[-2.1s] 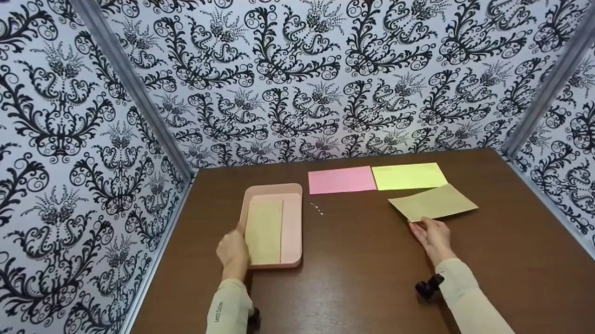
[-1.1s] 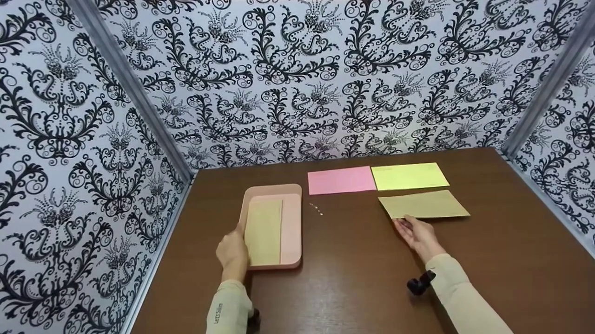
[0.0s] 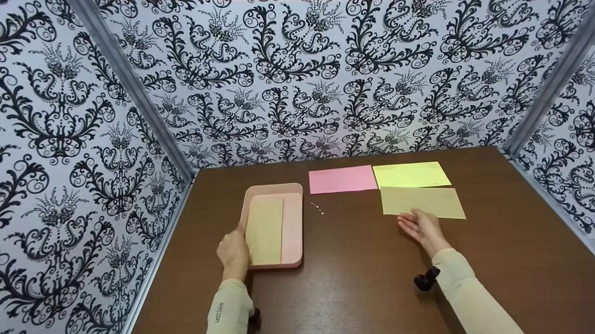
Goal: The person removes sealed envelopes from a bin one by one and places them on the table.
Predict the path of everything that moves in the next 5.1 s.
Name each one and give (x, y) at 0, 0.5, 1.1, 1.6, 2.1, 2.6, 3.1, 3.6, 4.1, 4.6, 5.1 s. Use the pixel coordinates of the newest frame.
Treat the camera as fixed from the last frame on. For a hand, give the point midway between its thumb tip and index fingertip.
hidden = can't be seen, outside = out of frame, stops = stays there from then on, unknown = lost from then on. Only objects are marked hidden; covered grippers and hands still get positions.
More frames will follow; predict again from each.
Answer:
right hand: (411, 212) (408, 211) (406, 219) (408, 219) (411, 220) (412, 217) (410, 214) (397, 211) (375, 209) (351, 210) (328, 214)

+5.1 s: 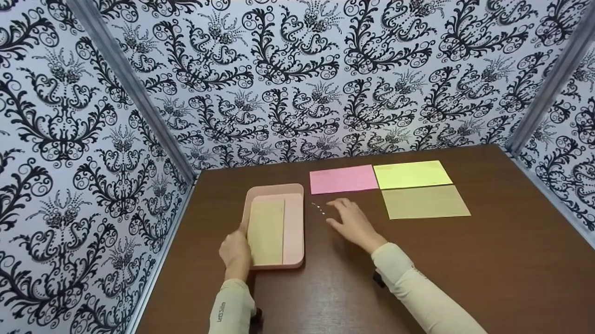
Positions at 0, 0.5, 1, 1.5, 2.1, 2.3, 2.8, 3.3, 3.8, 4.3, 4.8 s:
right hand: (329, 214) (311, 220) (294, 227) (282, 232) (279, 237) stops

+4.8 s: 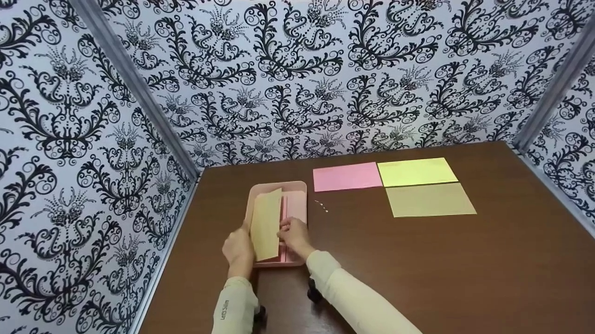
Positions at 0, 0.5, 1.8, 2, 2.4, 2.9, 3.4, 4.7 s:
tan envelope: (266, 225) (269, 221) (313, 196) (321, 194) (340, 192) (348, 201) (353, 206) (345, 209)
right hand: (281, 234) (289, 230) (328, 212) (334, 211) (344, 213) (345, 220) (344, 223) (328, 220)

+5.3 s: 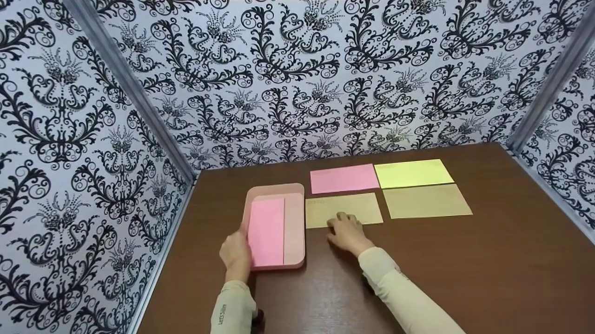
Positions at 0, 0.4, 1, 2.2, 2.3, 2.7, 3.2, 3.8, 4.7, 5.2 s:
right hand: (329, 232) (332, 230) (334, 228) (308, 221) (302, 222) (282, 233) (275, 242) (276, 240) (281, 238) (279, 244)

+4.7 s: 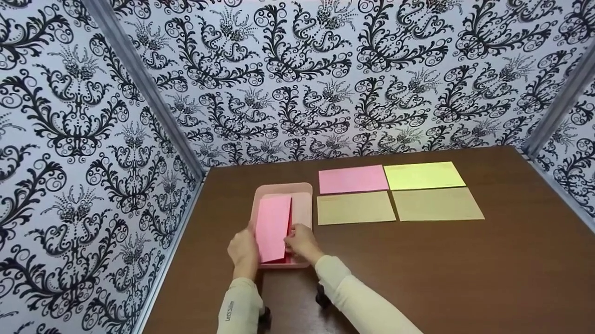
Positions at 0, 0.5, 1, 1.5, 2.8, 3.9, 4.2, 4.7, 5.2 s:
pink envelope: (272, 228) (272, 227) (271, 224) (277, 217) (303, 208) (331, 216) (336, 220) (346, 227) (362, 236)
right hand: (289, 237) (286, 242) (287, 240) (296, 236) (320, 230) (343, 242) (346, 245) (350, 253) (354, 261)

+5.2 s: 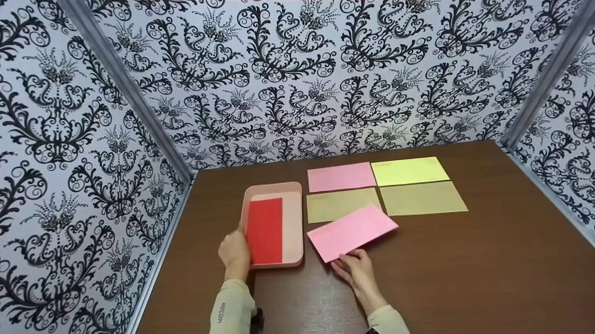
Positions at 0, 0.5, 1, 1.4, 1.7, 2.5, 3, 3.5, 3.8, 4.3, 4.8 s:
right hand: (344, 257) (344, 260) (340, 263) (335, 261) (336, 261) (331, 261) (331, 261) (331, 262) (330, 258) (329, 252) (315, 247)

